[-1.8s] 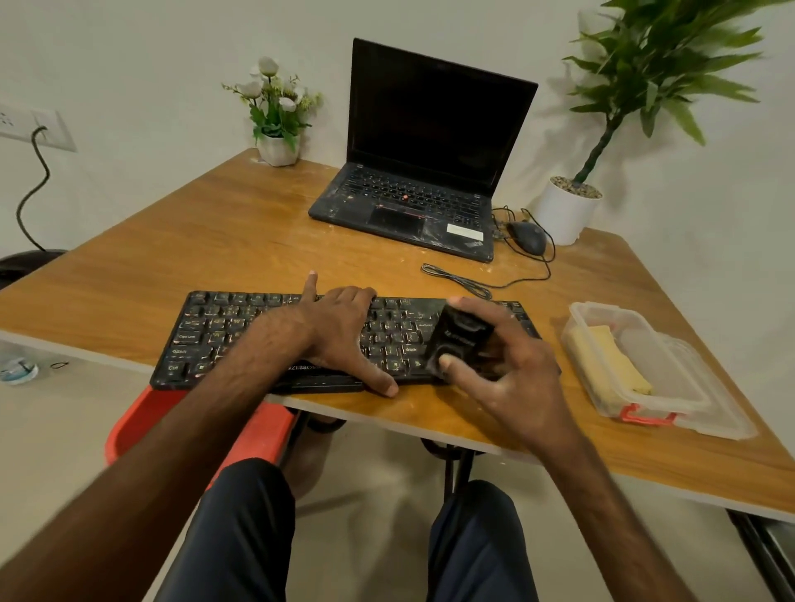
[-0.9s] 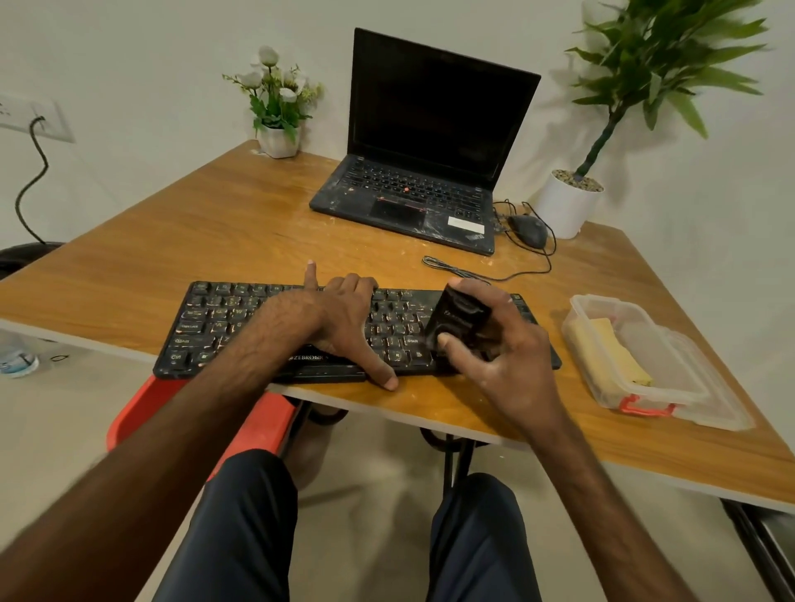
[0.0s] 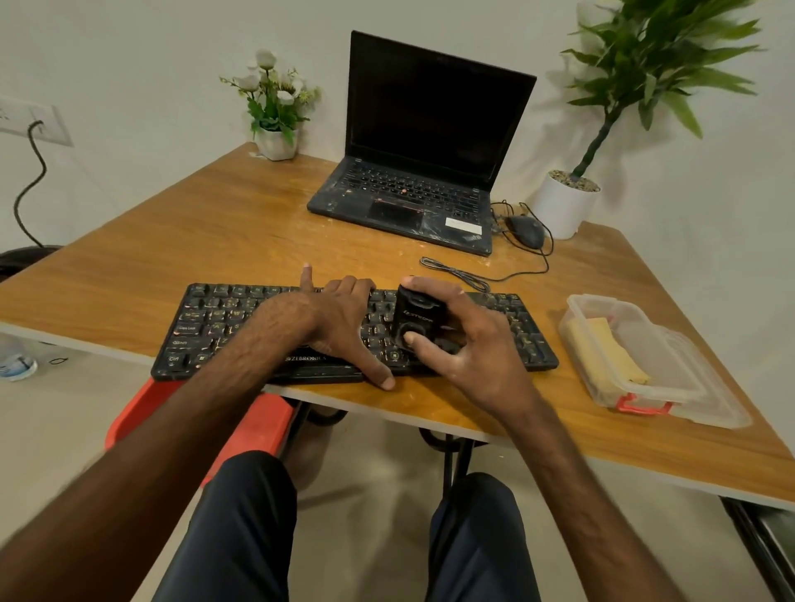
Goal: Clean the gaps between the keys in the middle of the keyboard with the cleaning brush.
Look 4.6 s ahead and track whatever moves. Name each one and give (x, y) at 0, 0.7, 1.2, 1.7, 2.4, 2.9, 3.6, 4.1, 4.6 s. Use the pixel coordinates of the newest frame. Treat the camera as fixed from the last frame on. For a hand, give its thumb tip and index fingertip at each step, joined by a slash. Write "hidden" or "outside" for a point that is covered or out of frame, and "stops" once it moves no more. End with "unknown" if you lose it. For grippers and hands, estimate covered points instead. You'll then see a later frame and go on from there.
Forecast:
black rectangular cleaning brush: (417, 317) (459, 320) (473, 303) (454, 302) (449, 293) (450, 293) (459, 298) (427, 331) (428, 344)
left hand: (391, 378)/(371, 283) (393, 380)/(373, 283) (393, 380)/(372, 283) (392, 378)/(371, 280) (391, 380)/(373, 281) (383, 393)/(375, 287) stops
right hand: (410, 338)/(411, 277) (450, 337)/(449, 276) (466, 318)/(496, 258) (443, 317)/(461, 283) (436, 307)/(452, 275) (437, 303)/(451, 275) (440, 318)/(458, 277) (414, 355)/(422, 302) (416, 364)/(428, 312)

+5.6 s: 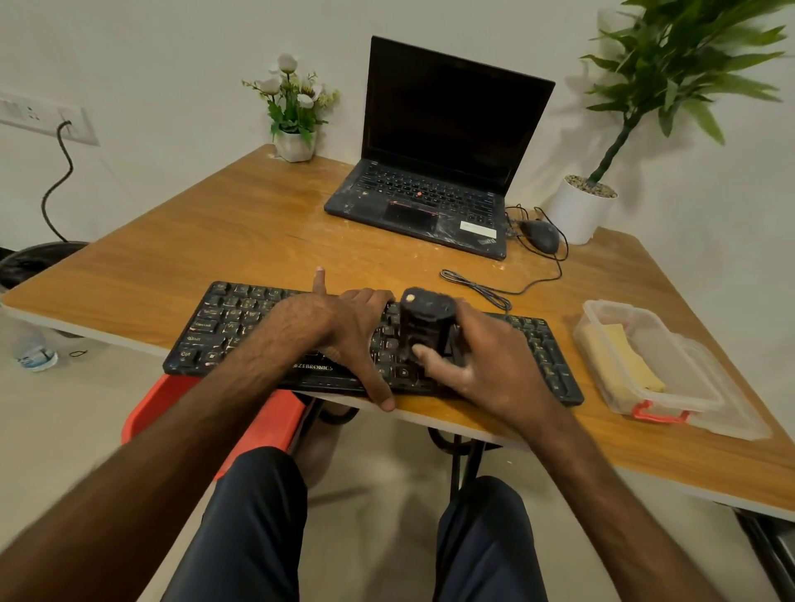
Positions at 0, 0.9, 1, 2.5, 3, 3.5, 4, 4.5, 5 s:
black rectangular cleaning brush: (425, 326) (413, 345) (426, 320) (478, 292) (509, 299) (504, 293) (466, 314) (462, 318) (444, 325)
left hand: (389, 398)/(390, 288) (387, 400)/(393, 294) (388, 400)/(392, 292) (447, 317)/(451, 285) (468, 317)/(465, 304) (449, 307)/(454, 303) (394, 312)/(397, 280) (397, 384)/(380, 289) (396, 405)/(388, 278)
right hand: (414, 345)/(429, 300) (405, 370)/(411, 318) (416, 339)/(429, 296) (496, 304)/(489, 284) (505, 290)/(488, 291) (488, 301)/(479, 296) (443, 332)/(456, 317) (439, 336)/(446, 320) (424, 342)/(429, 324)

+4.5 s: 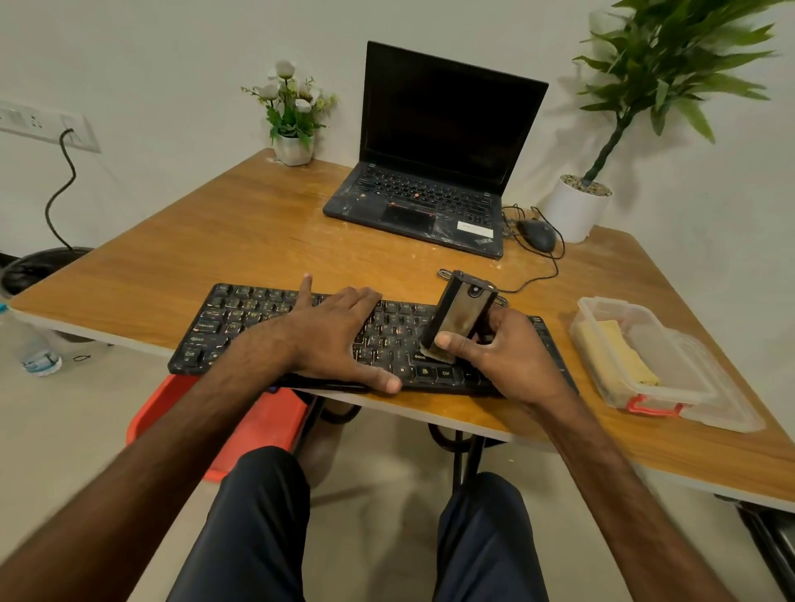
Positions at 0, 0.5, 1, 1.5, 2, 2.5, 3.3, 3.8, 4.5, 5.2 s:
black rectangular cleaning brush: (458, 315) (441, 322) (424, 311) (464, 298) (456, 305) (462, 305) (458, 296) (456, 302) (455, 303) (433, 292)
left hand: (396, 380)/(378, 288) (395, 401)/(386, 278) (405, 386)/(385, 282) (404, 386)/(385, 282) (404, 388)/(383, 282) (403, 384)/(382, 284) (466, 347)/(446, 287) (463, 344)/(446, 295) (390, 398)/(374, 274) (391, 407)/(379, 280)
right hand: (436, 333)/(443, 318) (421, 339)/(426, 322) (405, 331)/(418, 311) (441, 311)/(465, 281) (441, 320)/(450, 300) (449, 316)/(456, 300) (446, 304)/(441, 298) (438, 309)/(440, 304) (440, 315)/(443, 301) (415, 305)/(429, 285)

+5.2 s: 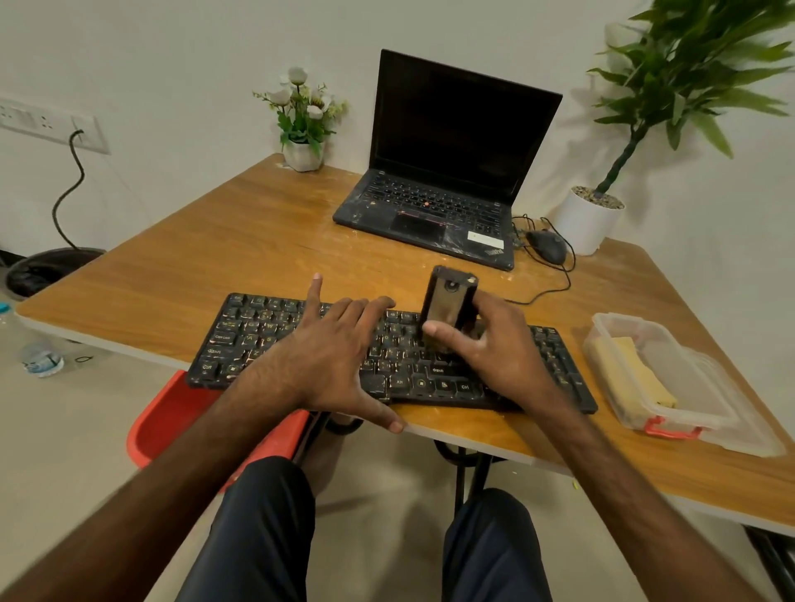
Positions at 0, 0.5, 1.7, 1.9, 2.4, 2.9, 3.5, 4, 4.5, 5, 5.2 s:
black rectangular cleaning brush: (447, 307) (448, 318) (437, 299) (445, 292) (449, 276) (443, 281) (445, 287) (432, 277) (435, 282) (408, 291) (430, 282)
left hand: (403, 425)/(392, 293) (402, 426)/(388, 294) (404, 422)/(387, 295) (403, 421)/(386, 295) (404, 423)/(389, 296) (406, 415)/(390, 292) (392, 310)/(393, 258) (368, 403)/(357, 278) (389, 416)/(380, 277) (399, 415)/(382, 280) (398, 416)/(384, 282)
right hand: (428, 321)/(442, 298) (429, 336)/(442, 311) (426, 312)/(428, 296) (436, 300)/(441, 289) (440, 277)/(446, 274) (435, 282)/(441, 273) (439, 293)/(446, 280) (423, 284)/(464, 243) (419, 289)/(456, 242) (399, 305)/(424, 262) (414, 293)/(444, 253)

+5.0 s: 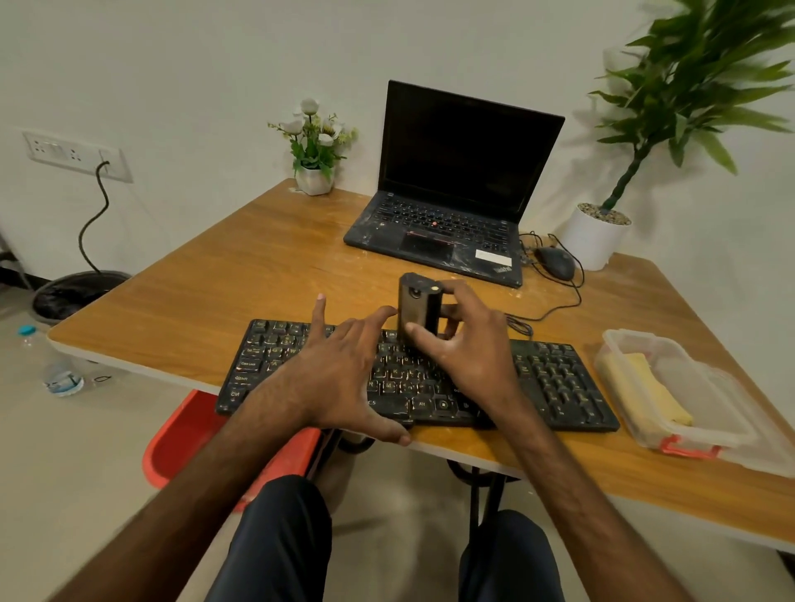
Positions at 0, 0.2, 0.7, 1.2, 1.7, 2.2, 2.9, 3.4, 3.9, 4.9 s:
black rectangular cleaning brush: (419, 310) (440, 301) (421, 311) (464, 328) (432, 361) (441, 378) (456, 346) (408, 376) (451, 344) (470, 372)
left hand: (412, 434)/(393, 300) (411, 435)/(395, 302) (410, 436)/(383, 331) (410, 434)/(383, 333) (409, 434)/(382, 333) (409, 434)/(384, 332) (410, 434)/(384, 330) (409, 433)/(388, 323) (411, 435)/(385, 331) (412, 432)/(384, 332)
right hand: (410, 325)/(433, 282) (425, 312)/(453, 273) (413, 325)/(434, 279) (453, 344)/(479, 299) (422, 382)/(440, 328) (430, 400)/(451, 346) (445, 365)/(470, 319) (402, 396)/(416, 340) (439, 363)/(463, 314) (461, 395)/(488, 344)

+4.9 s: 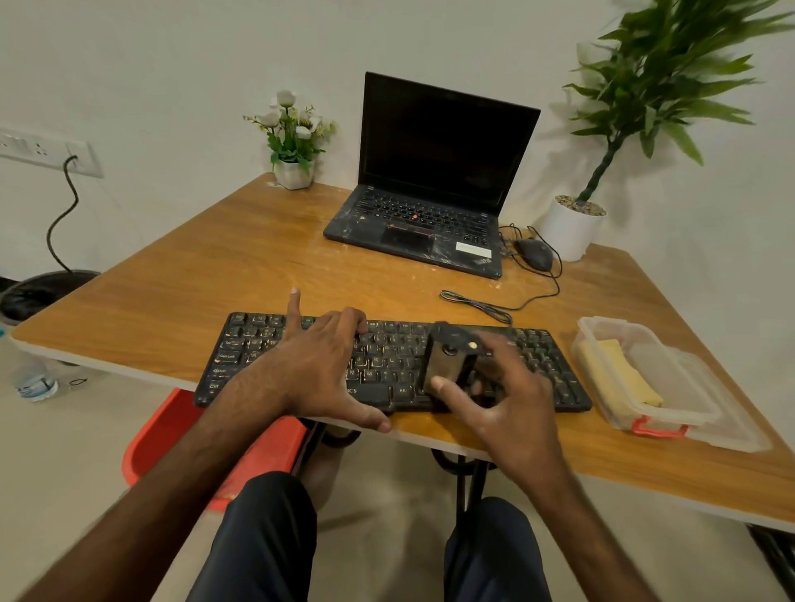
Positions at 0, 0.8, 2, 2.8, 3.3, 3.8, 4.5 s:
black rectangular cleaning brush: (447, 361) (400, 302) (413, 290) (399, 299) (416, 289) (412, 292) (401, 301)
right hand: (438, 384)/(465, 333) (390, 316)/(411, 273) (404, 296)/(425, 266) (392, 308)/(404, 293) (404, 294)/(416, 290) (403, 296)/(414, 285) (388, 300)/(406, 293)

